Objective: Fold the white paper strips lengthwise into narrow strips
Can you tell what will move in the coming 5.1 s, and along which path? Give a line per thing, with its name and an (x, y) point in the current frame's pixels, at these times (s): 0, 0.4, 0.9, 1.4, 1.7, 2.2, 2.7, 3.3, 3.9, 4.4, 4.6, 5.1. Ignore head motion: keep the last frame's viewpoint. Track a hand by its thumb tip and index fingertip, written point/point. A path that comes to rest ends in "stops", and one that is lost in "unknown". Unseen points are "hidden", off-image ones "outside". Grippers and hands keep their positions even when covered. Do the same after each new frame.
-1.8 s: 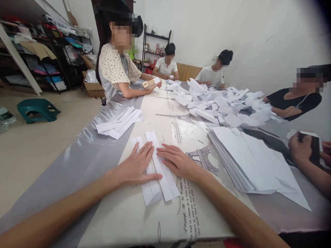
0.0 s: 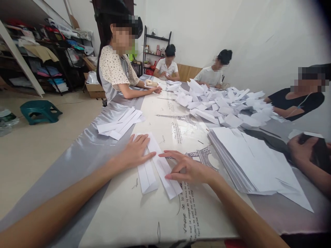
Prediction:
white folded paper strip: (161, 163) (163, 156) (163, 157) (163, 158) (163, 158) (162, 158) (162, 158) (161, 158) (161, 158) (159, 166) (158, 167) (157, 169)
white folded paper strip: (144, 163) (138, 164) (139, 162) (139, 161) (139, 161) (139, 161) (139, 161) (140, 162) (139, 164) (134, 160) (133, 159) (133, 158)
left hand: (156, 152)/(151, 143) (151, 153)/(144, 150) (147, 151)/(149, 156) (150, 152)/(149, 156) (152, 149)/(149, 155) (152, 147)/(149, 150) (149, 147)/(149, 150) (146, 152)/(144, 155) (147, 154)/(147, 150) (151, 154)/(147, 146) (151, 155)/(148, 145) (151, 156)/(146, 143)
right hand: (169, 179)/(174, 185) (171, 166)/(173, 158) (174, 162)/(173, 163) (173, 162)/(178, 171) (171, 161)/(174, 169) (172, 160)/(161, 157) (171, 162)/(161, 162) (172, 162)/(159, 164) (172, 163)/(159, 164) (165, 173)/(156, 173) (163, 175)/(154, 171) (160, 186)/(152, 169)

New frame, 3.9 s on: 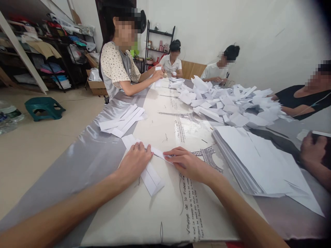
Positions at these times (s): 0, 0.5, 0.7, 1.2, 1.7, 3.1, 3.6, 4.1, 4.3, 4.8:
white folded paper strip: (163, 156) (162, 165) (161, 166) (160, 167) (159, 166) (159, 166) (159, 166) (163, 169) stops
white folded paper strip: (142, 163) (137, 159) (136, 157) (135, 156) (135, 156) (135, 155) (135, 154) (138, 161) stops
left hand: (149, 152)/(150, 148) (154, 152)/(150, 144) (153, 153)/(150, 143) (154, 155)/(148, 141) (156, 160)/(149, 142) (154, 156)/(150, 139) (150, 147)/(150, 140) (154, 153)/(152, 147) (152, 148)/(151, 144) (146, 140)/(149, 141)
right hand: (175, 162)/(162, 163) (168, 172)/(159, 172) (166, 174)/(157, 170) (163, 185)/(155, 167) (167, 194)/(157, 175) (167, 191)/(158, 178) (165, 183)/(157, 178) (164, 172)/(155, 165) (164, 171)/(155, 167) (161, 174)/(156, 169)

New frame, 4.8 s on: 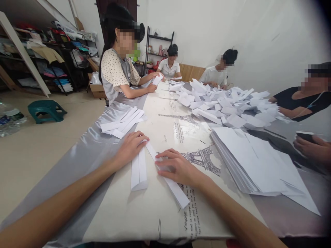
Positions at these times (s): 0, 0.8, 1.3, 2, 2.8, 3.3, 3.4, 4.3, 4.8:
white folded paper strip: (163, 169) (165, 161) (166, 160) (166, 156) (166, 157) (167, 162) (167, 162) (153, 138) (160, 144)
left hand: (145, 141)/(149, 142) (139, 138)/(146, 141) (139, 141)/(147, 140) (147, 146)/(151, 148) (150, 148)/(151, 151) (152, 156)/(155, 160) (152, 155)/(155, 160) (133, 137)/(132, 141) (137, 141)/(138, 143)
right hand: (160, 174)/(155, 169) (168, 166)/(160, 167) (170, 165)/(163, 166) (174, 156)/(165, 156) (174, 156)/(170, 159) (169, 158)/(168, 164) (169, 157)/(168, 163) (190, 146)/(190, 151) (185, 144)/(183, 142)

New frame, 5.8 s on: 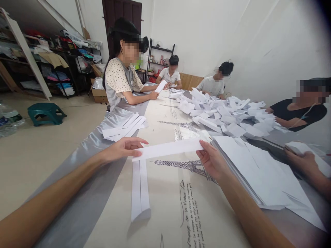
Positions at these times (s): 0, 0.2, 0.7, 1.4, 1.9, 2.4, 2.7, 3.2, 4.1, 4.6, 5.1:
white folded paper strip: (168, 149) (169, 146) (174, 144) (159, 158) (158, 163) (163, 160) (183, 166) (169, 183) (158, 179) stops
white folded paper strip: (140, 179) (140, 179) (140, 179) (143, 175) (144, 169) stops
left hand: (143, 152)/(148, 145) (141, 149)/(146, 142) (140, 147)/(145, 140) (150, 159)/(145, 157) (152, 161)/(154, 148) (151, 159)/(150, 151) (154, 159)/(151, 151) (160, 166)/(162, 160) (155, 163)/(158, 152) stops
right hand: (201, 142)/(200, 143) (201, 142)/(200, 143) (209, 138)/(208, 139) (155, 191)/(152, 189) (164, 173)/(157, 164) (168, 168)/(159, 163) (174, 162)/(174, 163) (165, 167)/(163, 167) (160, 180)/(154, 162) (160, 177)/(154, 162) (160, 177)/(153, 162)

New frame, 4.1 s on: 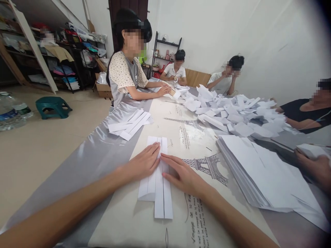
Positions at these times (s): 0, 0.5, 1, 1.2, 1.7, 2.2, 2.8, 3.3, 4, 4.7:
white folded paper strip: (163, 175) (163, 174) (163, 174) (163, 174) (162, 172) (163, 170) (161, 167) stops
right hand: (165, 176)/(159, 158) (164, 173)/(159, 158) (164, 173)/(158, 158) (164, 172)/(158, 158) (165, 212)/(161, 195) (166, 200)/(165, 205) (160, 194)/(159, 199) (159, 190)/(158, 195) (161, 189)/(158, 185) (163, 194)/(161, 197)

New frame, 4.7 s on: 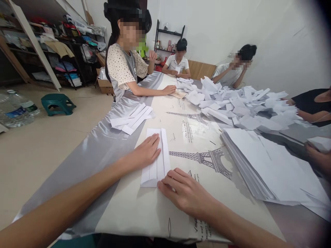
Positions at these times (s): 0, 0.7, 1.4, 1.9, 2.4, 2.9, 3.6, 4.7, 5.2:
left hand: (161, 149)/(161, 138) (165, 152)/(162, 137) (164, 178)/(176, 164) (162, 179)/(176, 164) (162, 187)/(175, 163) (162, 193)/(175, 164) (163, 191)/(175, 165) (165, 189)/(176, 165) (164, 188)/(175, 165)
right hand: (165, 186)/(163, 189) (171, 196)/(162, 191) (170, 191)/(168, 194) (170, 191)/(174, 195) (174, 190)/(178, 197) (175, 190)/(179, 198) (174, 192)/(182, 199) (166, 193)/(173, 196) (166, 193)/(173, 198)

